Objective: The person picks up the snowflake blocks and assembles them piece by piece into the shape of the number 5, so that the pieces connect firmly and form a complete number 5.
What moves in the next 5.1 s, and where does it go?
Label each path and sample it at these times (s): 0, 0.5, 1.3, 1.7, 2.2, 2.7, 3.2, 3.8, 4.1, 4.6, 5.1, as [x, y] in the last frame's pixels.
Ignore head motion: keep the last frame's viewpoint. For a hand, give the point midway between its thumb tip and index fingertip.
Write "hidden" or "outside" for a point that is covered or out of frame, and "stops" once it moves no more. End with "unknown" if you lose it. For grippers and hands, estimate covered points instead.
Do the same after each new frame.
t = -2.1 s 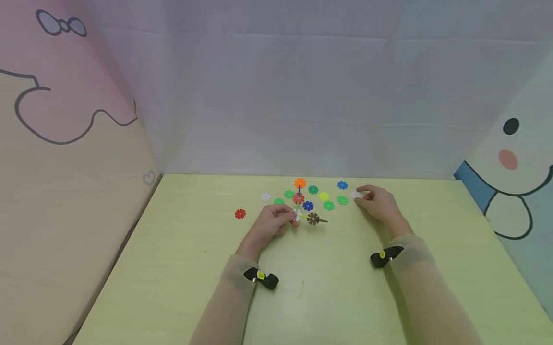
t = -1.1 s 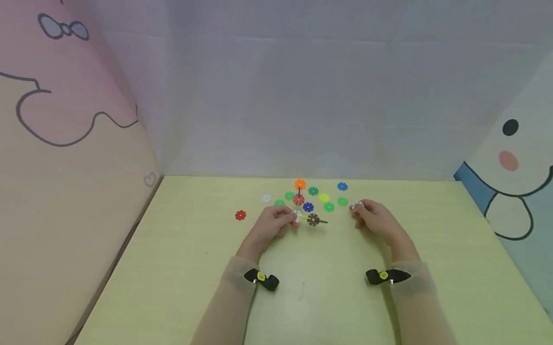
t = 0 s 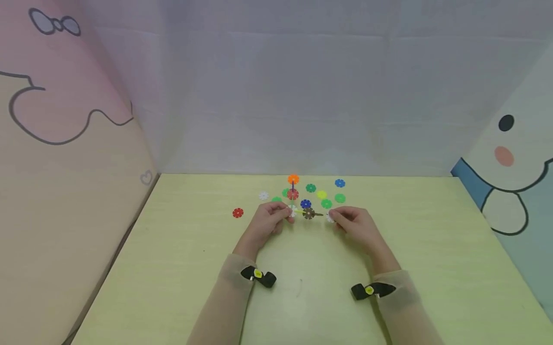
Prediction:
brown snowflake block: [308, 213] [308, 212] [309, 214] [308, 212] [308, 213] [307, 212] [306, 213] [306, 212] [306, 214] [305, 214] [300, 223]
brown snowflake block: [319, 215] [318, 214] [318, 216] [318, 213] [318, 215] [317, 214] [316, 215] [317, 214] [316, 215] [316, 216] [308, 231]
white snowflake block: [330, 217] [328, 217] [326, 218] [326, 215] [326, 217] [325, 215] [324, 216] [324, 216] [323, 216] [322, 218] [312, 238]
right hand: [328, 214] [328, 216] [323, 215] [325, 215] [325, 216] [324, 215] [323, 216] [322, 215] [321, 214] [322, 217] [311, 237]

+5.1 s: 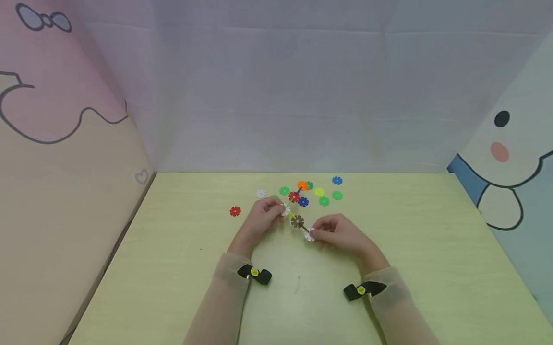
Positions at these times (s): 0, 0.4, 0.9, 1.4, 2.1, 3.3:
multicolored snowflake block assembly: [293, 199] [299, 197] [303, 197] [312, 191] [309, 192] [299, 186]
brown snowflake block: [297, 221] [297, 220] [297, 215] [303, 204] [300, 207] [292, 200]
brown snowflake block: [305, 229] [302, 228] [301, 225] [305, 215] [302, 217] [295, 209]
white snowflake block: [309, 236] [304, 236] [302, 233] [307, 222] [304, 224] [299, 217]
left hand: [284, 211] [288, 206] [289, 203] [297, 217] [299, 223] [294, 215]
right hand: [309, 235] [304, 238] [302, 234] [305, 224] [303, 226] [338, 198]

